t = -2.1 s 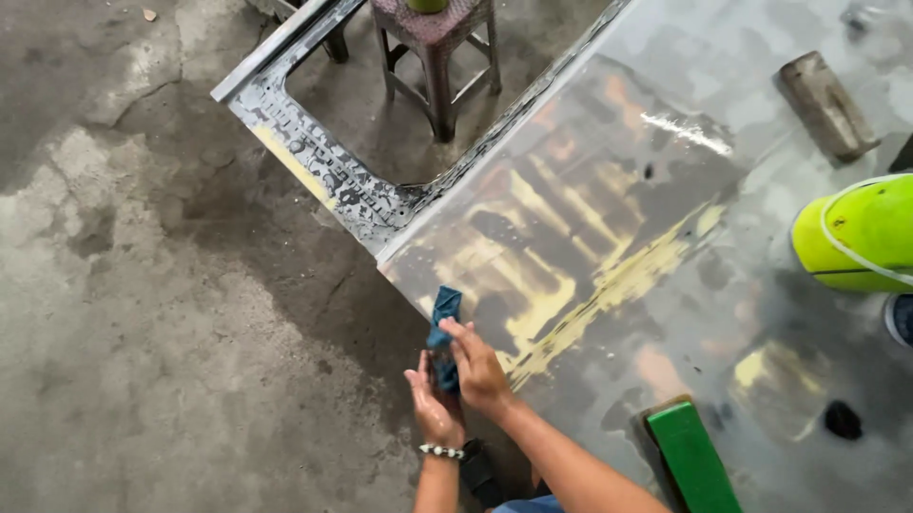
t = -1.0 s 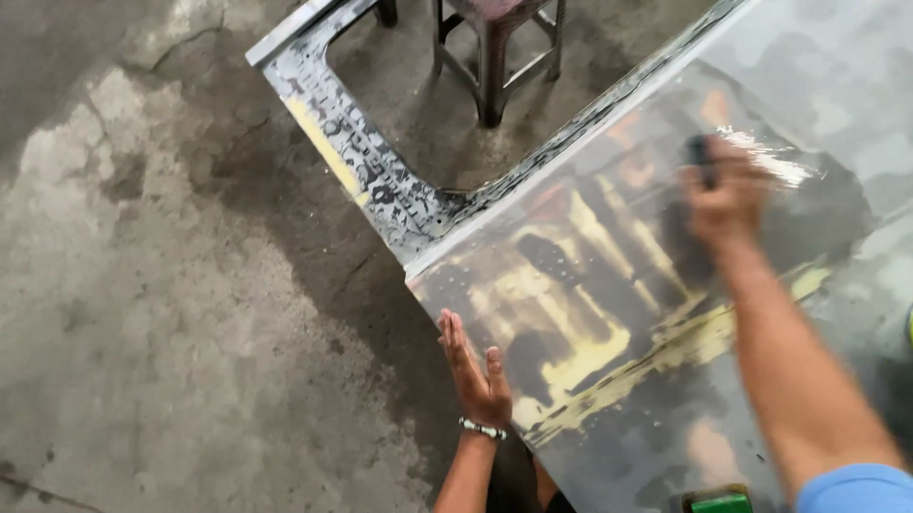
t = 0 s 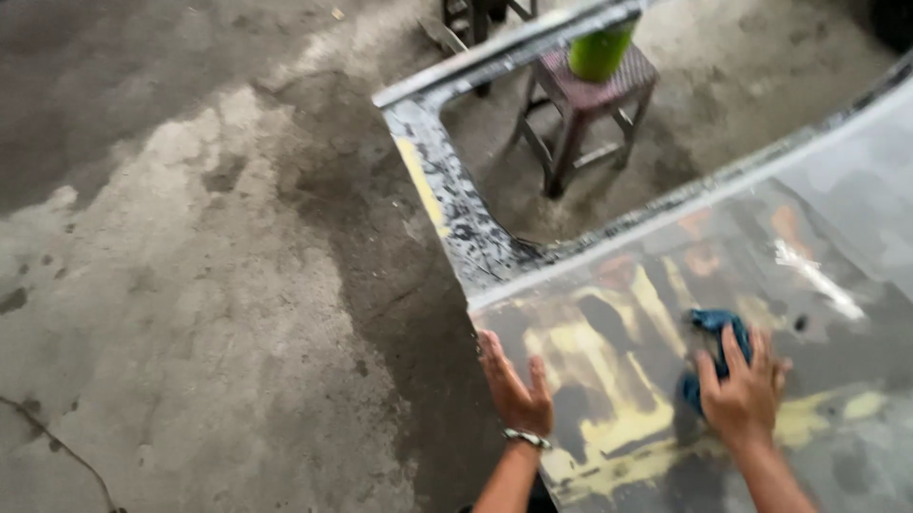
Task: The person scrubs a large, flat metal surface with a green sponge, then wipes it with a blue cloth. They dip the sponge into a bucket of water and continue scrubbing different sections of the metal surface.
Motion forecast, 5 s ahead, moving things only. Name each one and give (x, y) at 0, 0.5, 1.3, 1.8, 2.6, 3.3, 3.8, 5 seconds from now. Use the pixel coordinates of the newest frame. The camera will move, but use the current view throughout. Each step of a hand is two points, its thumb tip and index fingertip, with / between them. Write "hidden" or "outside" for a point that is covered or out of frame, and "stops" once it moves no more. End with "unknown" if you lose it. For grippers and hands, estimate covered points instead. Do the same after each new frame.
blue cloth: (715, 351) (697, 205) (429, 443) (315, 466) (274, 442) outside outside outside
left hand: (533, 357)/(488, 333) (483, 313)/(448, 295) (415, 412)/(440, 388) (314, 437)/(332, 424) (259, 426)/(284, 413) outside outside outside
right hand: (699, 355)/(727, 326) (699, 201)/(710, 173) (408, 464)/(404, 437) (251, 511)/(247, 497) (268, 431)/(278, 406) outside outside outside

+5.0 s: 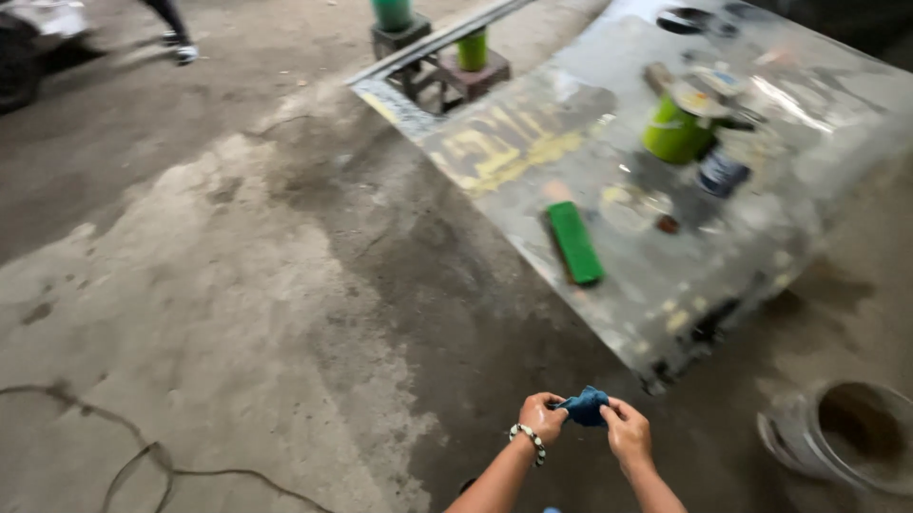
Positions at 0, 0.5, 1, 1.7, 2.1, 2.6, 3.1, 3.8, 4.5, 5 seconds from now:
blue cloth: (586, 408) (686, 443) (706, 398) (716, 354) (787, 372) outside outside (908, 438) hidden hidden
green sponge sanding block: (573, 242) (573, 242) (573, 242) (543, 275) (613, 316) (825, 389) (903, 428) outside outside (889, 384)
left hand: (564, 410)/(563, 402) (675, 447)/(667, 435) (616, 302)/(595, 292) (581, 263)/(552, 235) (662, 301)/(637, 270) (898, 378)/(840, 342) outside/(907, 372) (887, 423)/(883, 431) (896, 385)/(884, 392) unknown
right hand: (602, 404)/(600, 397) (698, 443)/(694, 438) (723, 386)/(720, 382) (738, 350)/(735, 346) (804, 371)/(811, 361) (910, 385)/(902, 378) outside outside (863, 435)/(866, 439) outside/(905, 367)

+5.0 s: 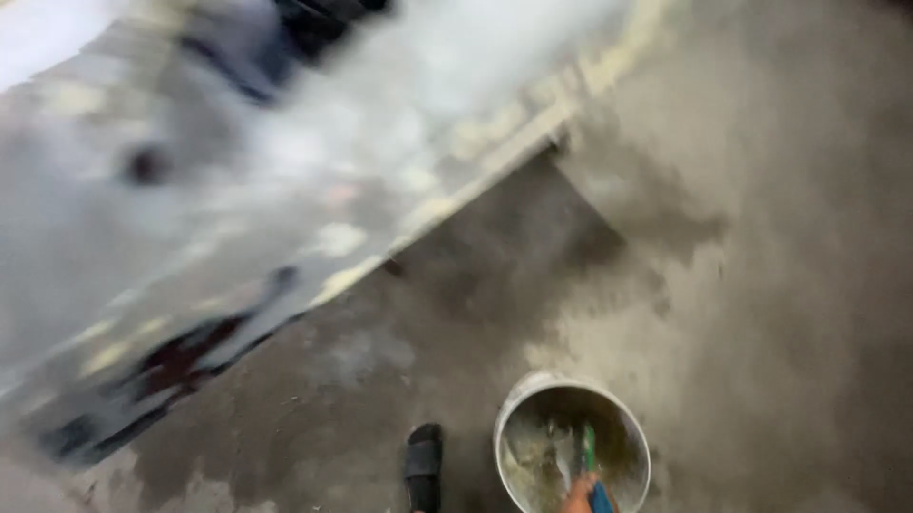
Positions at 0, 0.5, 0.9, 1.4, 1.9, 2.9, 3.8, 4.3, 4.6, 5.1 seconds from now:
green sponge sanding block: (588, 459) (285, 433) outside outside outside outside outside outside outside outside
right hand: (592, 463)/(586, 460) (264, 474)/(257, 470) (56, 485)/(51, 495) outside outside outside outside outside outside outside

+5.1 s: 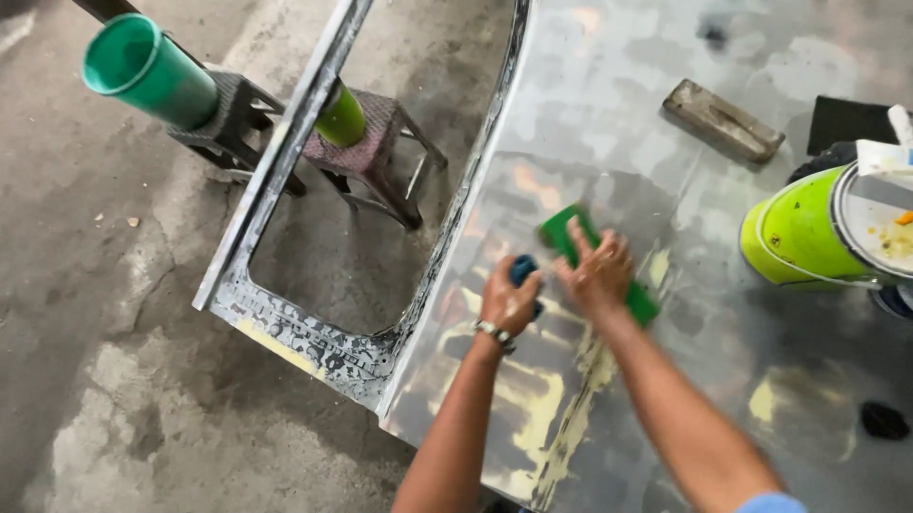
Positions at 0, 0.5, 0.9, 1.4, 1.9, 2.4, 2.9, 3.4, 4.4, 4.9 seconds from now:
blue cloth: (524, 276) (519, 311) (636, 265) stops
green sponge sanding block: (599, 266) (535, 344) (539, 315) (529, 239) (530, 271) (521, 285) (537, 229) (514, 281) (500, 269) (477, 337)
left hand: (537, 273)/(527, 264) (534, 312)/(504, 291) (491, 357)/(461, 318) (468, 366)/(452, 330) (469, 366)/(453, 327) (468, 368)/(453, 328) (470, 363)/(453, 325) (471, 359)/(455, 320) (442, 394)/(418, 365) (435, 402)/(411, 372)
right hand: (555, 270)/(570, 228) (528, 249)/(540, 210) (505, 297)/(510, 258) (486, 247)/(503, 212) (496, 257)/(511, 222) (480, 272)/(487, 236) (495, 227)/(509, 197) (481, 257)/(488, 223) (462, 270)/(469, 242) (438, 316)/(434, 281)

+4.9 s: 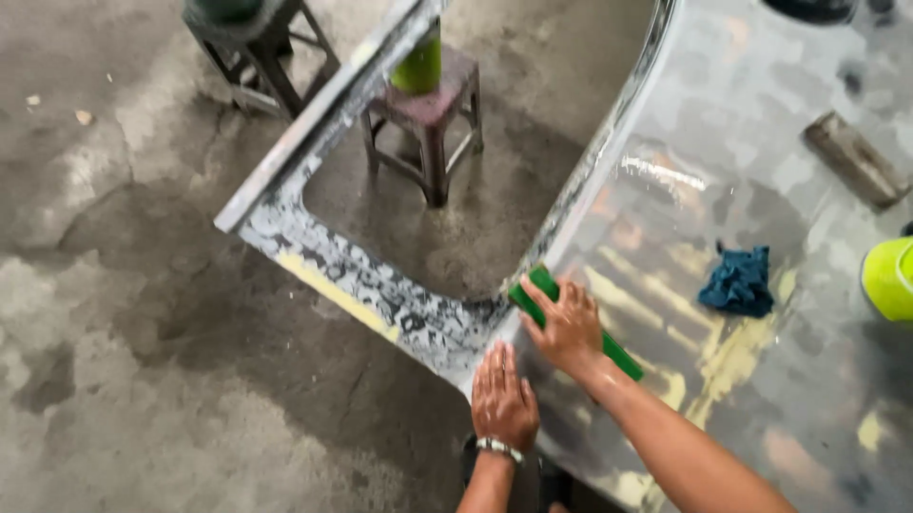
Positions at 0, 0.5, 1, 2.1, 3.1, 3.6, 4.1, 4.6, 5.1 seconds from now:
green sponge sanding block: (575, 323) (603, 263) (591, 261) (550, 382) (592, 430) (608, 434) outside (647, 445) (671, 451)
left hand: (524, 381)/(506, 344) (520, 388)/(505, 349) (507, 389)/(483, 359) (501, 466)/(481, 438) (575, 510)/(547, 486) outside/(553, 494) outside/(569, 508) outside/(581, 508) outside/(597, 509)
right hand: (532, 293)/(539, 256) (553, 257)/(567, 222) (545, 250)/(560, 218) (498, 393)/(496, 357) (537, 446)/(526, 409) (556, 438)/(552, 401) (587, 502)/(579, 467) (596, 447)/(599, 409) (625, 459)/(636, 418)

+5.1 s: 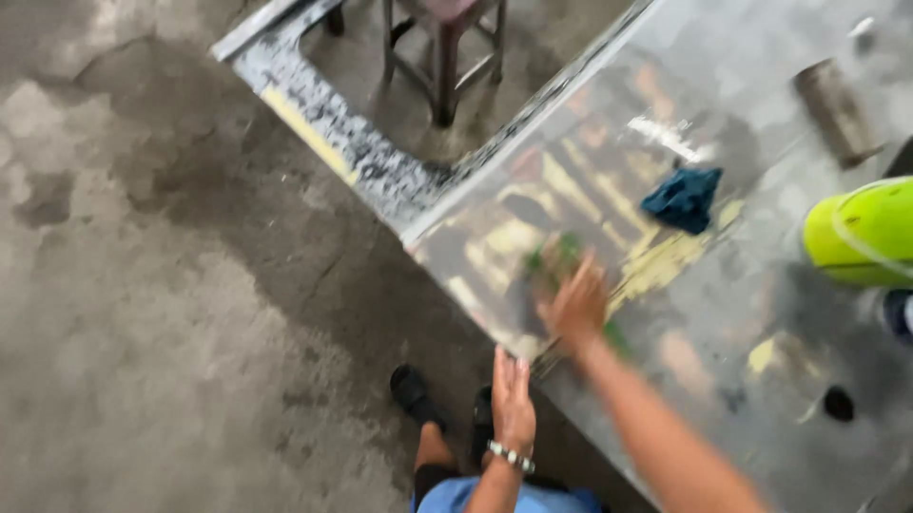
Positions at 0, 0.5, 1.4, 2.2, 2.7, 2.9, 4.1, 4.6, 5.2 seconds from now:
green sponge sanding block: (576, 298) (563, 361) (654, 245) (681, 210) (688, 207) (666, 241) (677, 171) (641, 183) (680, 173)
left hand: (520, 364)/(502, 346) (554, 368)/(515, 332) (566, 250)/(556, 202) (564, 255)/(553, 208) (572, 243)/(569, 199) (593, 224)/(595, 175) (570, 197)/(590, 156) stops
right hand: (535, 302)/(553, 264) (550, 331)/(532, 302) (621, 218)/(652, 193) (648, 186)/(683, 160) (657, 184)/(692, 160) (627, 216)/(660, 182) (658, 141)/(689, 125) (637, 148)/(667, 128) (679, 139)/(715, 124)

